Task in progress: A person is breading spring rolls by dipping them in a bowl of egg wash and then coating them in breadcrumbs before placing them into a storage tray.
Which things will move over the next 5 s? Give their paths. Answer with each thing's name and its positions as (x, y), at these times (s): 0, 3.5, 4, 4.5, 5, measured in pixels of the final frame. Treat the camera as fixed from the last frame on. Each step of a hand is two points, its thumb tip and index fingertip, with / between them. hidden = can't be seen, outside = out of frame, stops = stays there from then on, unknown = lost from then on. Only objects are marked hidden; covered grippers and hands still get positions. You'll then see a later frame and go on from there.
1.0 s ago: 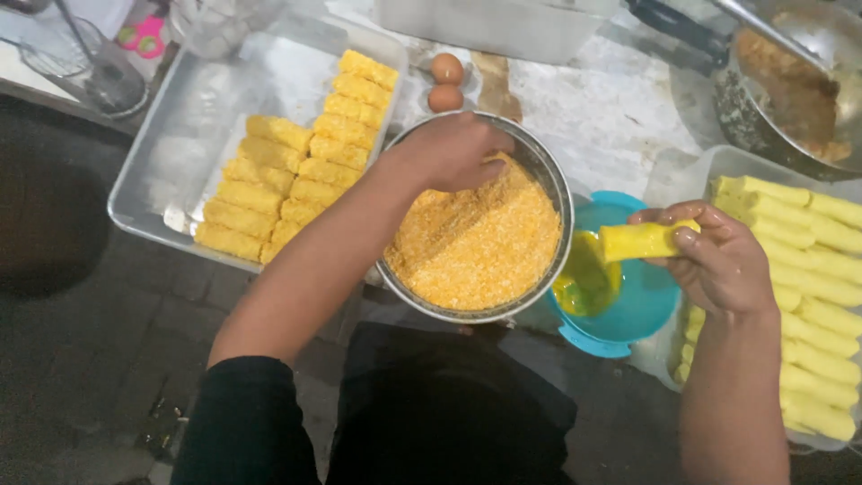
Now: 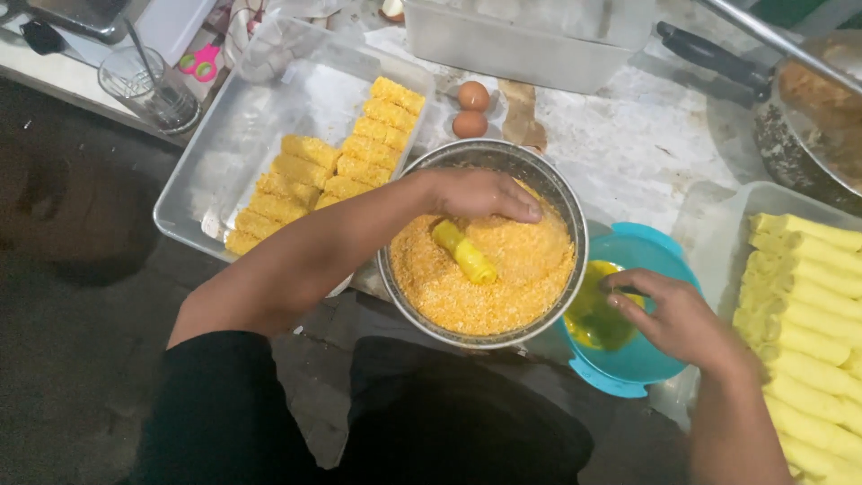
yellow spring roll: hidden (797, 387) (796, 385) (662, 301) (617, 287)
left hand: (539, 219)/(533, 223) (333, 139)/(344, 137) (409, 105)/(421, 68) (557, 218)/(537, 214) (543, 218)/(522, 208)
right hand: (612, 303)/(604, 290) (789, 406)/(789, 370) (811, 402)/(804, 373) (674, 321)/(670, 303) (629, 318)/(635, 293)

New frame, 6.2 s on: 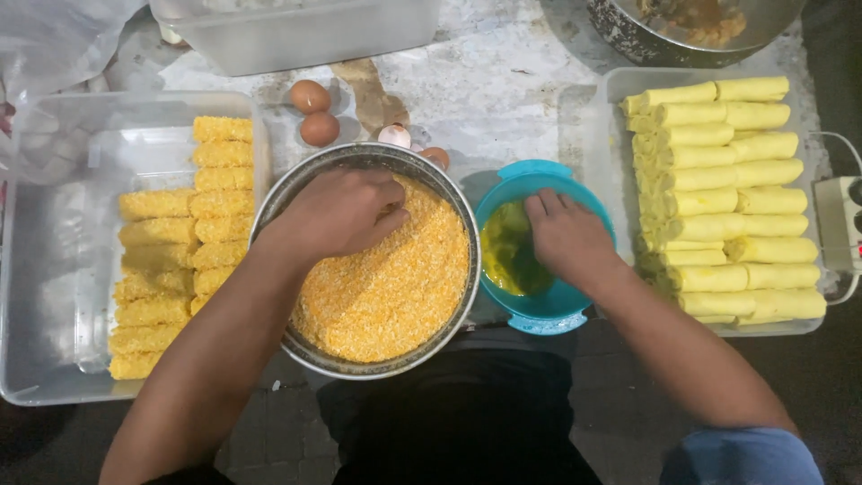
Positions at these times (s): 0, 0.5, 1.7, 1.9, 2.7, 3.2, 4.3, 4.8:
yellow spring roll: (519, 222) (513, 237) (553, 252) (570, 244) (544, 248) (532, 230) (603, 218) (470, 216)
left hand: (404, 216)/(392, 213) (402, 213)/(390, 211) (396, 207)/(384, 214) (396, 208)/(384, 213) (391, 209)/(383, 216) (389, 210)/(381, 215) (361, 220)/(349, 216) (379, 333)/(313, 259)
right hand: (545, 227)/(537, 218) (541, 260)/(531, 232) (572, 243)/(545, 235) (590, 255)/(547, 232) (535, 253)/(529, 240) (524, 245)/(514, 216) (625, 197)/(624, 199) (492, 201)/(481, 196)

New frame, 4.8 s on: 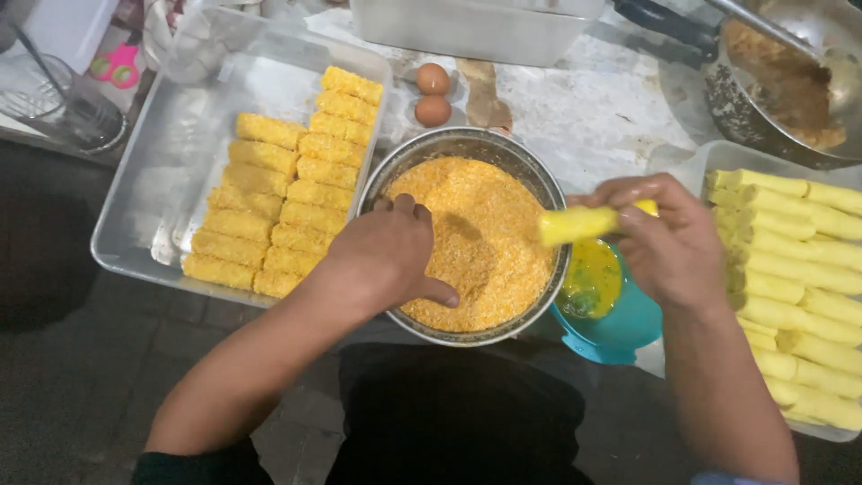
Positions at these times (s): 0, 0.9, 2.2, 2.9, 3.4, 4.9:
yellow spring roll: (595, 221) hidden (490, 225) (480, 212) (472, 201) (296, 110)
yellow spring roll: (768, 286) (768, 286) (768, 286) (766, 321) (771, 332) (612, 243)
left hand: (461, 305)/(415, 221) (520, 245)/(472, 157) (503, 260)/(497, 217) (481, 221)/(470, 163) (474, 219)/(441, 196) (293, 139)/(315, 96)
right hand: (621, 213)/(616, 205) (607, 292)/(597, 286) (789, 342)/(792, 317) (747, 335)/(762, 313) (766, 331)/(754, 289) (608, 263)/(605, 231)

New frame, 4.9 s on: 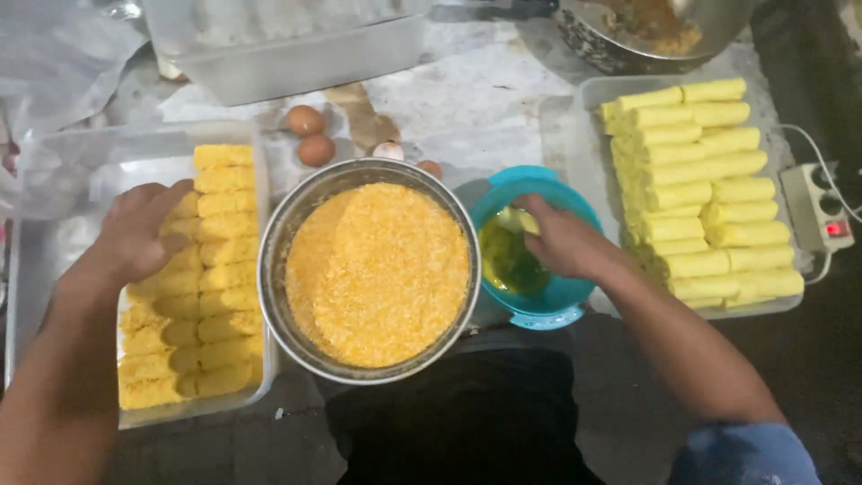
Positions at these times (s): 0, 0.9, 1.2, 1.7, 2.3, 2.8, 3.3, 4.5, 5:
yellow spring roll: (520, 221) (510, 228) (506, 230) (510, 238) (527, 253) (548, 230) (512, 265) (409, 250) (386, 280)
left hand: (185, 236)/(192, 184) (443, 224)/(408, 224) (443, 219)/(406, 225) (436, 210)/(396, 219) (424, 203)/(387, 214) (422, 199)/(383, 214) (420, 195)/(380, 214) (374, 199)/(365, 218) (418, 214)/(423, 206)
right hand: (527, 238)/(516, 207) (536, 254)/(527, 229) (535, 243)/(527, 222) (531, 258)/(521, 238) (533, 242)/(520, 247) (528, 249)/(518, 237) (517, 260)/(509, 246) (422, 265)/(423, 263) (546, 269)/(543, 262)

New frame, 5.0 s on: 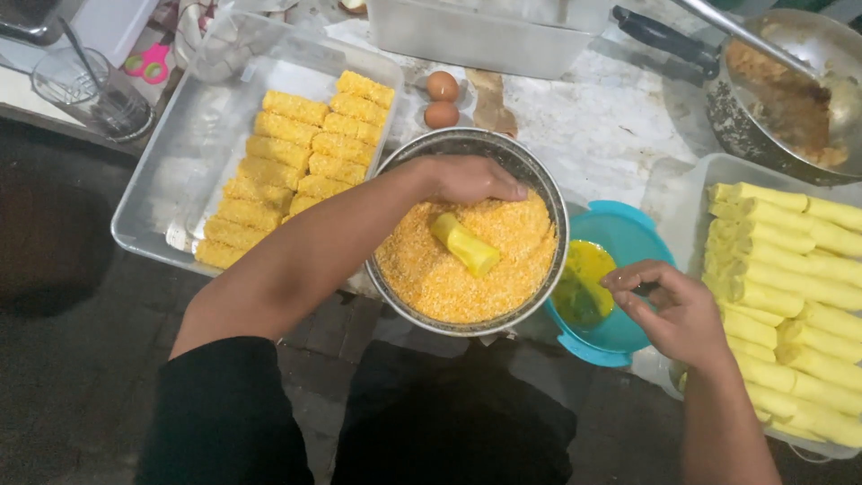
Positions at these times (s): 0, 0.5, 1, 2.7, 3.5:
yellow spring roll: (465, 244) hidden hidden (335, 58) (307, 86)
yellow spring roll: (748, 329) (751, 345) (754, 361) hidden (631, 293)
left hand: (527, 195)/(524, 195) (479, 284)/(518, 233) (507, 246)/(502, 202) (328, 80)/(321, 47) (299, 87)/(326, 80)
right hand: (618, 297)/(619, 290) (720, 314)/(726, 307) (773, 370)/(770, 344) (783, 310)/(761, 300) (614, 294)/(610, 292)

